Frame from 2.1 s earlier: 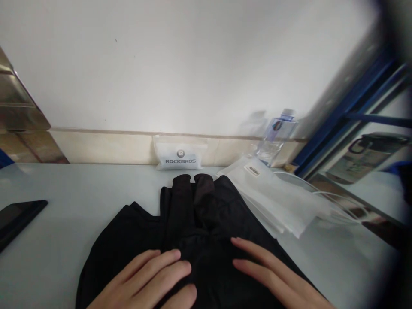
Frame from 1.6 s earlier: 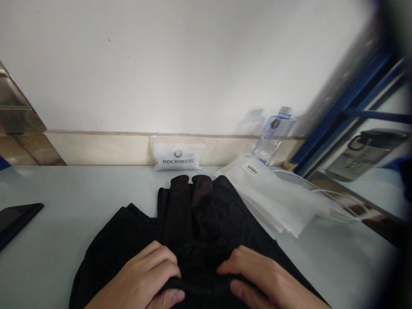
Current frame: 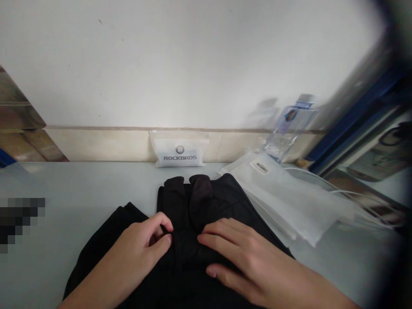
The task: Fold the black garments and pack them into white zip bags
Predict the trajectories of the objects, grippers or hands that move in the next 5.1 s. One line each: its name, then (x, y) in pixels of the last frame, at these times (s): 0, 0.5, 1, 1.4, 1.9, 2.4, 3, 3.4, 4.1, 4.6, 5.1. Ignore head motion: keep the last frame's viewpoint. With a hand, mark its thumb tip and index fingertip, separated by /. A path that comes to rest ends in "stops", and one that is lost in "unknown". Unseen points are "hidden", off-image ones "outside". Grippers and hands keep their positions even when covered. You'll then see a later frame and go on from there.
black garment: (187, 230) (196, 231) (197, 221) (192, 210) (187, 197) (175, 224) (175, 230) (196, 241) (186, 251) (190, 247) (194, 243)
white ROCKBROS zip bag: (285, 196) (285, 196) (285, 196) (285, 196) (285, 196) (285, 196) (272, 190) (204, 182) (201, 218) (209, 245) (187, 237)
left hand: (170, 233)/(172, 236) (187, 258)/(202, 250) (190, 221)/(192, 223) (193, 199)/(193, 211) (182, 187)/(191, 188) (177, 186)/(178, 206) (178, 198)/(188, 209) (193, 208)/(195, 189) (177, 201)/(196, 202) unknown
right hand: (212, 266)/(196, 243) (210, 252)/(200, 245) (216, 240)/(203, 230) (205, 228)/(196, 218) (191, 197)/(190, 188) (207, 219)/(206, 227) (275, 198)/(283, 211) (219, 224)/(223, 238) (204, 265)/(208, 288) (219, 217)/(207, 198) (204, 240)/(192, 210)

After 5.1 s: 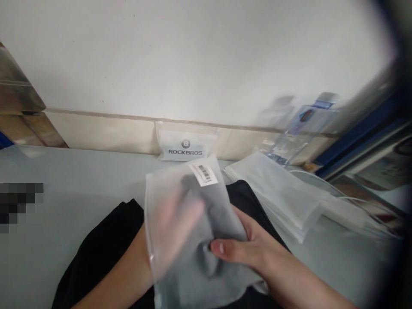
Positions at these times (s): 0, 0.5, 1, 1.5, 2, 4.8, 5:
black garment: (203, 240) (221, 227) (214, 217) hidden hidden hidden hidden
black garment: (252, 294) (252, 294) (252, 294) (252, 294) (252, 294) (210, 256) (224, 285)
white ROCKBROS zip bag: (196, 233) (217, 233) (203, 219) (217, 169) (187, 148) (187, 152) (187, 152)
left hand: (193, 202)/(201, 196) (214, 245)/(212, 255) (217, 238)/(218, 245) (147, 140)/(147, 145) (157, 131)/(155, 131) unknown
right hand: (216, 238)/(200, 205) (235, 211)/(224, 190) (236, 246)/(232, 268) (286, 143)/(277, 152) (220, 132)/(218, 138) (272, 231)/(265, 217) (280, 228)/(269, 209)

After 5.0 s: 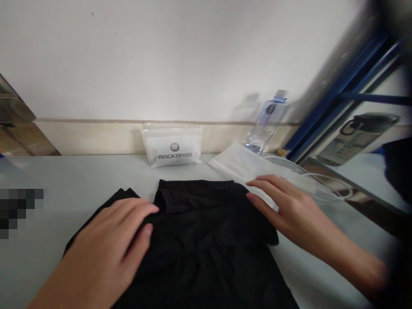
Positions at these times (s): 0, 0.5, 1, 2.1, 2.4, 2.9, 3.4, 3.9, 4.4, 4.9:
black garment: (196, 227) (191, 228) (197, 232) (183, 230) (180, 228) (198, 203) (197, 202) (188, 216) (181, 214) (187, 212)
left hand: (152, 225)/(156, 212) (148, 224)/(166, 219) (199, 216)/(196, 195) (92, 223)/(86, 226) (98, 222)/(86, 236) (172, 202)/(170, 217) (165, 182)/(174, 179) (173, 185)/(174, 192) (146, 196)/(168, 191) (156, 193)/(166, 197)
right hand: (247, 198)/(241, 186) (218, 215)/(208, 193) (204, 215)/(195, 194) (169, 224)/(161, 214) (168, 219)/(155, 211) (176, 189)/(161, 211) (160, 238)/(159, 216) (184, 232)/(188, 229) (156, 267)/(173, 240) (168, 245)/(167, 240)

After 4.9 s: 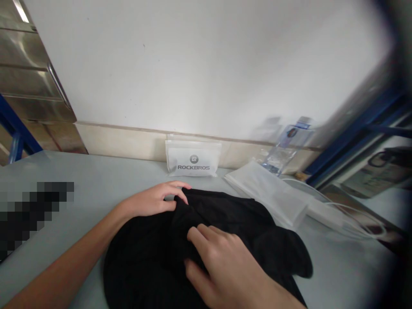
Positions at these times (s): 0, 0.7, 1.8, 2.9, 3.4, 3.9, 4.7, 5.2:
black garment: (209, 227) (251, 230) (215, 250) (202, 244) (209, 240) (212, 248) (210, 229) (207, 219)
left hand: (178, 204)/(187, 209) (239, 165)/(237, 169) (196, 263)/(200, 265) unknown
right hand: (190, 259)/(189, 254) (277, 221)/(263, 190) unknown

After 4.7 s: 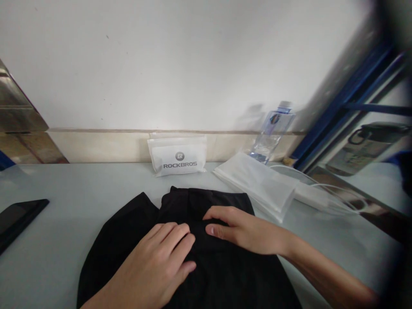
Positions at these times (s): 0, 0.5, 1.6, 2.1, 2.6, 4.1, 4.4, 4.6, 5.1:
black garment: (196, 227) (193, 218) (168, 207) (180, 212) (192, 217) (188, 207) (198, 197) (217, 195) (194, 206)
white ROCKBROS zip bag: (257, 182) (257, 182) (257, 182) (251, 177) (218, 224) (170, 213) (188, 199) (209, 190) (184, 203)
left hand: (191, 257)/(196, 243) (193, 205)/(193, 214) (179, 176)/(181, 200) unknown
right hand: (205, 228)/(202, 230) (204, 233)/(197, 222) (223, 193)/(227, 199) (245, 175)/(249, 183) (203, 199)/(211, 211) (193, 240)/(178, 203) (200, 198)/(193, 190) (216, 179)/(210, 184) (202, 206)/(192, 193)

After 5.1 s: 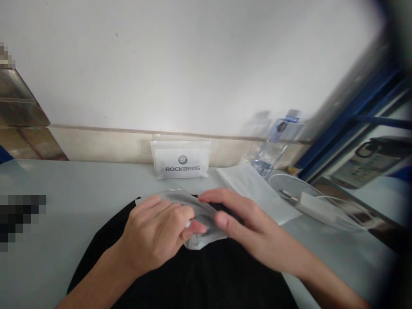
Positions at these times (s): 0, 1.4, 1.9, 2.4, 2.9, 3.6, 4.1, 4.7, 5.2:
black garment: (209, 275) (209, 275) (209, 275) (209, 275) (209, 275) (212, 258) (208, 259) (219, 280) (237, 308)
white ROCKBROS zip bag: (190, 215) (191, 176) (191, 177) (185, 165) (188, 172) stops
left hand: (205, 230)/(192, 225) (152, 150)/(148, 156) (168, 176)/(172, 170) (169, 176)/(170, 164) (196, 255)/(200, 221) (172, 208)/(174, 210) (167, 234)/(180, 241) (176, 249)/(198, 249) (183, 299)/(210, 292)
right hand: (208, 217)/(196, 201) (229, 151)/(223, 163) (211, 164)/(209, 164) (208, 146)/(210, 149) (213, 251)/(200, 218) (241, 212)/(236, 210) (256, 266)/(256, 261) (269, 242)/(252, 242) outside/(277, 301)

